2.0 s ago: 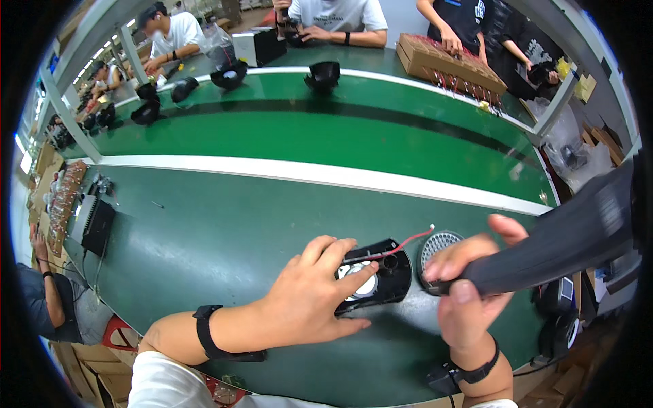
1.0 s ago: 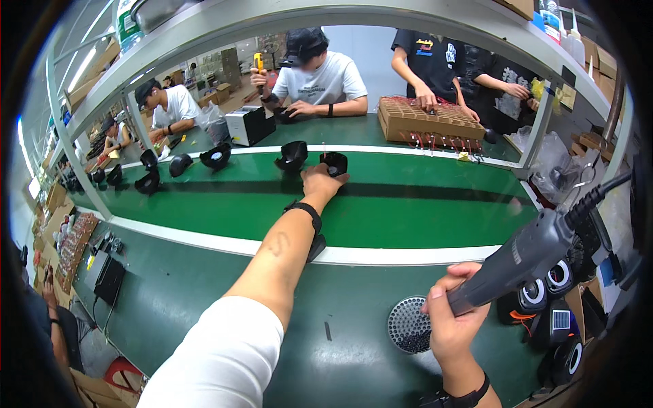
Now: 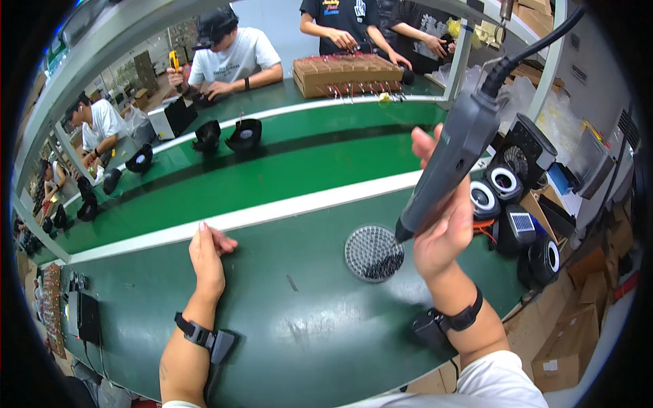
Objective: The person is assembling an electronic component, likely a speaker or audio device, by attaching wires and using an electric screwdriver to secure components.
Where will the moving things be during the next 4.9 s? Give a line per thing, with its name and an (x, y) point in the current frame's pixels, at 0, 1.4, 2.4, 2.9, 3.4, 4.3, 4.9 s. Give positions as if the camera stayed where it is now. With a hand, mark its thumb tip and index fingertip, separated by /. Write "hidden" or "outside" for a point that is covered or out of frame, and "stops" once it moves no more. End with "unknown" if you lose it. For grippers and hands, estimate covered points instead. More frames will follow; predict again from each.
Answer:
dark grey electric screwdriver: (451, 163) (484, 185) stops
round grey perforated screw tray: (373, 253) (391, 245) (408, 241) stops
clear plastic bag of screws: (141, 126) (141, 126) (141, 126) (141, 126) (157, 123) (149, 123) (164, 116)
left hand: (200, 223)/(221, 239) (256, 219)/(265, 226) (240, 211)/(251, 215) (104, 240)/(108, 238) (109, 244)/(113, 244) (104, 249)/(109, 249) (106, 250)/(111, 249)
right hand: (472, 206)/(439, 131) (380, 265)/(413, 215) (199, 173)/(204, 177) (134, 113)/(137, 113) (152, 104)/(155, 108) (143, 110)/(147, 115) (164, 116)/(163, 114)

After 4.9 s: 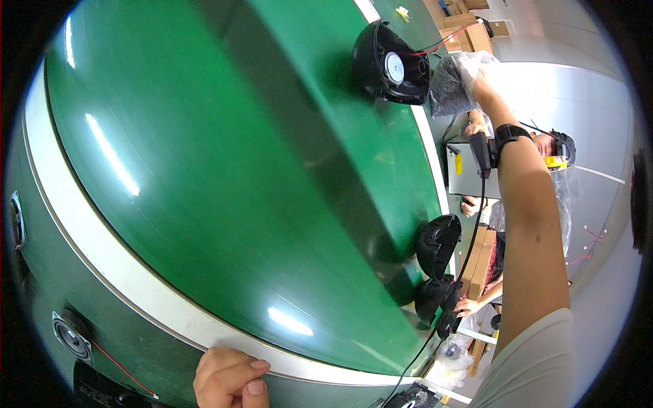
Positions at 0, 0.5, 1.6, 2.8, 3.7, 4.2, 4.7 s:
handful of black screws: hidden hidden (513, 104) (397, 406) (394, 399) (380, 400) hidden
clear plastic bag of screws: (457, 84) (461, 84) (476, 95) stops
left hand: (256, 379)/(259, 362) (267, 383)/(267, 369) (270, 368)/(271, 368) outside (374, 406)/(376, 403) (374, 404)/(375, 402) (373, 400)/(375, 399)
right hand: (453, 72)/(452, 64) (464, 69)/(459, 67) (507, 84)/(508, 95) (408, 401)/(401, 404) (407, 397)/(401, 397) (403, 396)/(398, 395) (391, 398)/(393, 394)

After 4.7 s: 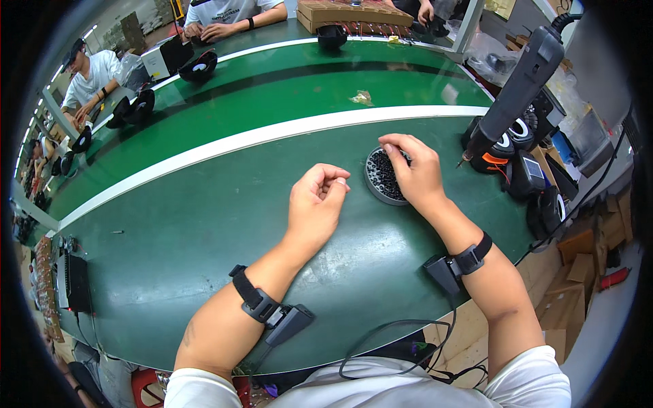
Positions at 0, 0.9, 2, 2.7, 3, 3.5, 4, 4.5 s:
black speaker housing with red wire: (198, 66) (198, 66) (198, 66) (198, 66) (198, 66) (198, 66) (172, 85) (184, 97)
round grey perforated screw tray: (389, 175) (390, 172) (388, 187) (412, 185) (411, 188) (416, 192) (431, 199) (430, 195)
left hand: (342, 179)/(347, 176) (356, 178)/(361, 175) (317, 175)/(321, 172) (143, 170)/(142, 165) unknown
right hand: (387, 146)/(385, 140) (380, 188)/(384, 148) (376, 210)/(399, 152) (403, 214)/(418, 149) (406, 213)/(415, 151) (409, 217)/(425, 158) (419, 225)/(435, 168) (421, 221)/(435, 165)

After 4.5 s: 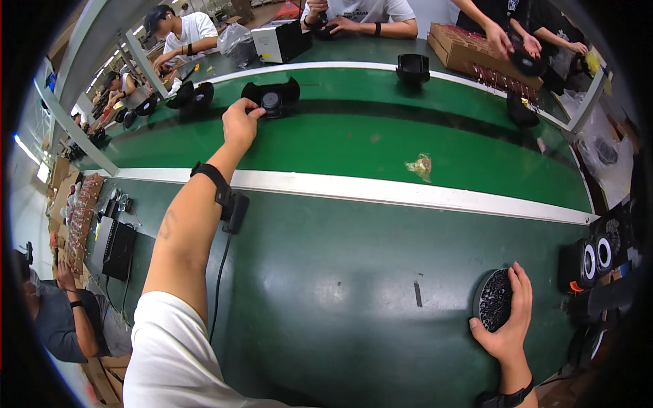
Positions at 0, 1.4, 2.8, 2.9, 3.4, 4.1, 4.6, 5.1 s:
black speaker housing with red wire: (270, 98) (480, 105) (427, 270) (416, 307) (406, 319) (358, 232) (358, 232) (350, 236)
round grey perforated screw tray: (496, 300) (500, 297) (502, 290) (500, 290) (498, 289) (508, 287) (510, 307) (510, 307)
left hand: (262, 112)/(254, 109) (416, 132)/(414, 123) (373, 293)/(383, 275) (377, 338)/(392, 317) (360, 343)/(362, 308) (292, 237)/(263, 195) (219, 210)/(232, 209) (332, 253)/(298, 204)
right hand: (476, 322)/(515, 272) (476, 317)/(522, 263) (480, 310)/(523, 257) (482, 311)/(529, 257) (480, 313)/(524, 258) (494, 304)/(528, 254) outside/(308, 399) (479, 347)/(516, 317)

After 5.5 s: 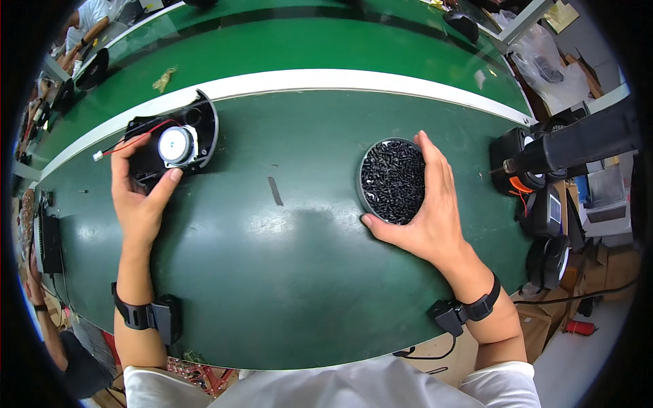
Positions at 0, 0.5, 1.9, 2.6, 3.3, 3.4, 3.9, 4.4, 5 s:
black speaker housing with red wire: (173, 143) (181, 140) (204, 127) (197, 127) (198, 128) (198, 128) (199, 128) (199, 127) (215, 128)
round grey perforated screw tray: (393, 182) (396, 182) (406, 179) (417, 167) (416, 177) (418, 170) (417, 167) (413, 166) (432, 165)
left hand: (171, 171)/(146, 138) (183, 166)/(154, 133) (206, 155)/(177, 123) (196, 157)/(169, 124) unknown
right hand: (374, 220)/(426, 134) (376, 225)/(427, 133) (389, 221)/(429, 132) (393, 213)/(446, 128) (394, 215)/(452, 131) (396, 211)/(452, 129) (396, 208)/(451, 134) (395, 204)/(443, 131) (405, 202)/(468, 131)

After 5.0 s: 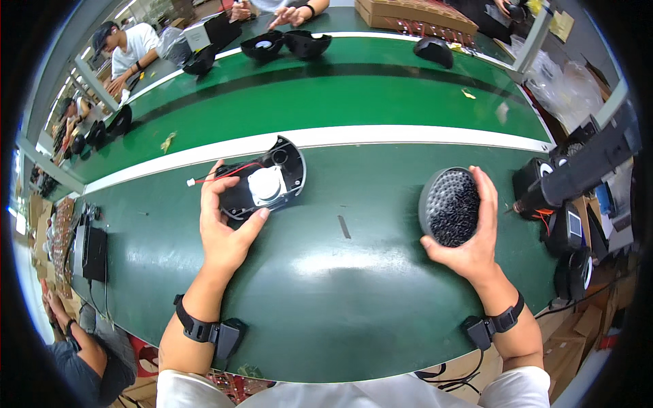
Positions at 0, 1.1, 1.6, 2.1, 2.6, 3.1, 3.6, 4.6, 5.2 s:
black speaker housing with red wire: (262, 182) (329, 230) (334, 229) (336, 227) (331, 225) (336, 221) (335, 225) (356, 221) (329, 220)
dark grey electric screwdriver: (582, 171) (582, 171) (561, 178) (529, 186) (511, 164) (506, 161) (509, 193) (426, 224) (370, 226)
left hand: (261, 213)/(237, 181) (311, 259)/(314, 217) (320, 253)/(320, 211) (321, 255)/(317, 212) (317, 249)/(315, 208) (319, 246)/(317, 205) (320, 250)/(320, 208) (353, 240)/(351, 204) (323, 243)/(323, 202)
right hand: (429, 242)/(479, 171) (573, 254)/(602, 229) unknown

